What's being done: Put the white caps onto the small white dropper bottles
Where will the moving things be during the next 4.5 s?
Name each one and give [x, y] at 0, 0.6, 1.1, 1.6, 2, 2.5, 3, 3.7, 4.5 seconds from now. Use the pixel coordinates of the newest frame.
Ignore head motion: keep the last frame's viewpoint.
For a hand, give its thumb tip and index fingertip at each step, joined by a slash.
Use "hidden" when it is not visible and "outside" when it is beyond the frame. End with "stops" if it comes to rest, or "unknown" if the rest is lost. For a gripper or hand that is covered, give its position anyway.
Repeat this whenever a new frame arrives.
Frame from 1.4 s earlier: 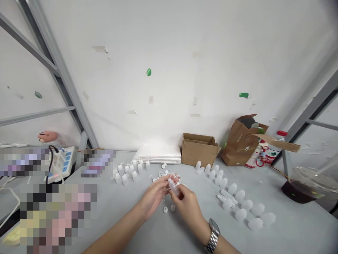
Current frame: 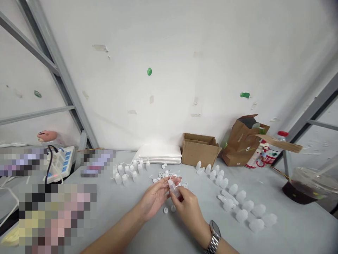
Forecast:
small white dropper bottle: [174, 188] [173, 187] [168, 188] [171, 188] [172, 188] [182, 175] [168, 187] [171, 188] [175, 180]
white cap with loop: [173, 209] [173, 209] [173, 209] [173, 209] [173, 209] [173, 206] [162, 180] [167, 182] [161, 179]
left hand: [168, 184]/[175, 177] [171, 186]/[176, 179] [169, 183]/[172, 174] [171, 182]/[174, 179] [171, 181]/[176, 177] [177, 205]/[178, 205] [162, 176]/[163, 177] [167, 180]/[166, 178] [161, 173]/[164, 168]
right hand: [173, 192]/[175, 199] [172, 192]/[174, 199] [170, 193]/[167, 190] [169, 192]/[173, 193] [172, 191]/[175, 193] [181, 180]/[183, 181] [169, 195]/[172, 193] [174, 193]/[173, 192] [174, 184]/[173, 186]

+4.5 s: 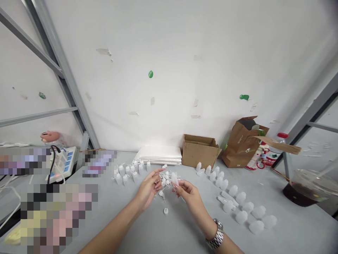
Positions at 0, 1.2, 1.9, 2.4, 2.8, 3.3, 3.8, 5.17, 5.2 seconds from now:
small white dropper bottle: [175, 181] [172, 188] [173, 188] [172, 187] [173, 187] [174, 187] [175, 182] [170, 190] [170, 190]
white cap with loop: [161, 179] [168, 180] [169, 184] [168, 183] [169, 182] [171, 182] [171, 175] [166, 183] [166, 183]
left hand: [161, 174]/[164, 169] [170, 183]/[173, 187] [168, 181]/[175, 184] [166, 183]/[170, 185] [167, 183]/[170, 185] [169, 182]/[174, 181] [161, 177]/[166, 172] [167, 179]/[169, 175] [167, 179]/[169, 176]
right hand: [174, 185]/[173, 187] [172, 190]/[168, 188] [178, 192]/[173, 190] [179, 192]/[174, 192] [178, 191]/[175, 190] [173, 189]/[175, 193] [176, 185]/[173, 191] [170, 195]/[173, 197] [170, 195]/[173, 197]

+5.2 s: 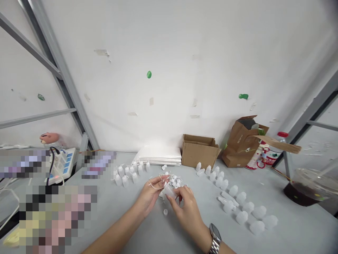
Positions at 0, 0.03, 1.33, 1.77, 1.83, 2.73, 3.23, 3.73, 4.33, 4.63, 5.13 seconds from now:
small white dropper bottle: [170, 191] [170, 191] [168, 188] [169, 188] [167, 189] [174, 192] [177, 187] [174, 189] [176, 186] [174, 188] [171, 188]
white cap with loop: [165, 184] [165, 184] hidden hidden hidden [172, 184] [173, 180] [169, 183] [171, 180] [168, 183] [166, 185]
left hand: [166, 180]/[168, 176] [166, 180]/[168, 176] [165, 178]/[166, 175] [166, 180]/[169, 180] [166, 181]/[170, 180] [168, 181]/[171, 182] [169, 183]/[167, 186] [171, 190]/[170, 174] [168, 183]/[169, 188] [160, 173]/[163, 168] [161, 176]/[167, 170]
right hand: [170, 196]/[172, 198] [170, 196]/[172, 198] [171, 188]/[167, 197] [170, 190]/[170, 196] [171, 189]/[169, 200] [176, 185]/[172, 198] [180, 181]/[174, 193] [178, 183]/[175, 198] [179, 182]/[175, 194] [179, 182]/[173, 196] [176, 185]/[175, 197]

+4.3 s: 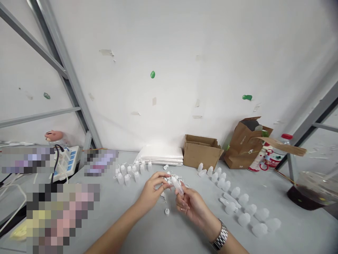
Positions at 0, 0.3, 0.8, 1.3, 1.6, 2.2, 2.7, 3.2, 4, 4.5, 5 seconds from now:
small white dropper bottle: [178, 186] [176, 188] [173, 188] [173, 187] [173, 187] [173, 187] [173, 188] [173, 188] [173, 187] [133, 171] [118, 174]
white cap with loop: [173, 180] [170, 183] [168, 184] [168, 183] [168, 184] [168, 185] [169, 186] [169, 187] [170, 184] [129, 171] [116, 172]
left hand: [170, 183]/[171, 188] [162, 173]/[166, 167] [163, 175]/[169, 170] [163, 175]/[170, 171] [164, 176]/[170, 172] [164, 175]/[170, 172] [167, 178]/[172, 174] [167, 179]/[173, 173] [168, 177]/[175, 180] [135, 174]/[136, 166] unknown
right hand: [181, 182]/[177, 194] [181, 182]/[175, 196] [178, 185]/[177, 197] [179, 185]/[176, 197] [178, 185]/[176, 197] [178, 185]/[176, 197] [178, 187]/[179, 198] [179, 187]/[179, 198] [179, 184]/[177, 197] [176, 186]/[168, 191] [173, 187]/[168, 192]

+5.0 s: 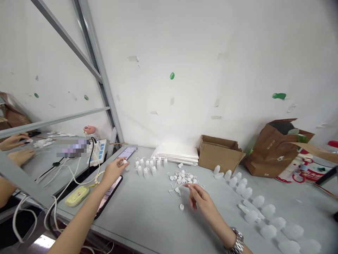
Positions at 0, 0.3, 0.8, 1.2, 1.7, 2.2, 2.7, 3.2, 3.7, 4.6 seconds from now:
small white dropper bottle: [268, 231] [268, 231] [268, 231] [268, 231] [268, 231] [272, 229] [228, 224] [195, 176] [188, 185] [189, 185]
white cap with loop: hidden hidden hidden hidden hidden [176, 174] [180, 179] [178, 176] [182, 179] [185, 178]
right hand: [189, 184]/[183, 188] [189, 185]/[184, 187] [188, 186]/[183, 187] [211, 181]/[208, 178] [279, 229]/[289, 230] [267, 225]/[270, 230] [222, 229]/[223, 232] [193, 183]/[193, 185] [183, 192]/[184, 196] [185, 190]/[187, 193]

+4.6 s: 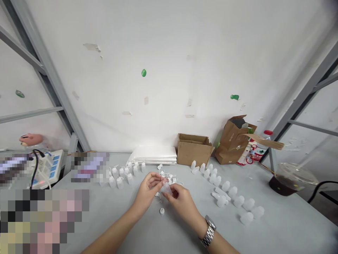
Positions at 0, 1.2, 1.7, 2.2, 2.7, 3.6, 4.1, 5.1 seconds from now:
left hand: [164, 181]/[162, 178] [162, 184]/[170, 176] [162, 182]/[168, 172] [162, 182]/[169, 173] stops
right hand: [165, 193]/[167, 195] [164, 190]/[162, 187] [168, 191]/[168, 190] [170, 191]/[168, 194] [165, 192]/[166, 194] [164, 190]/[164, 190] stops

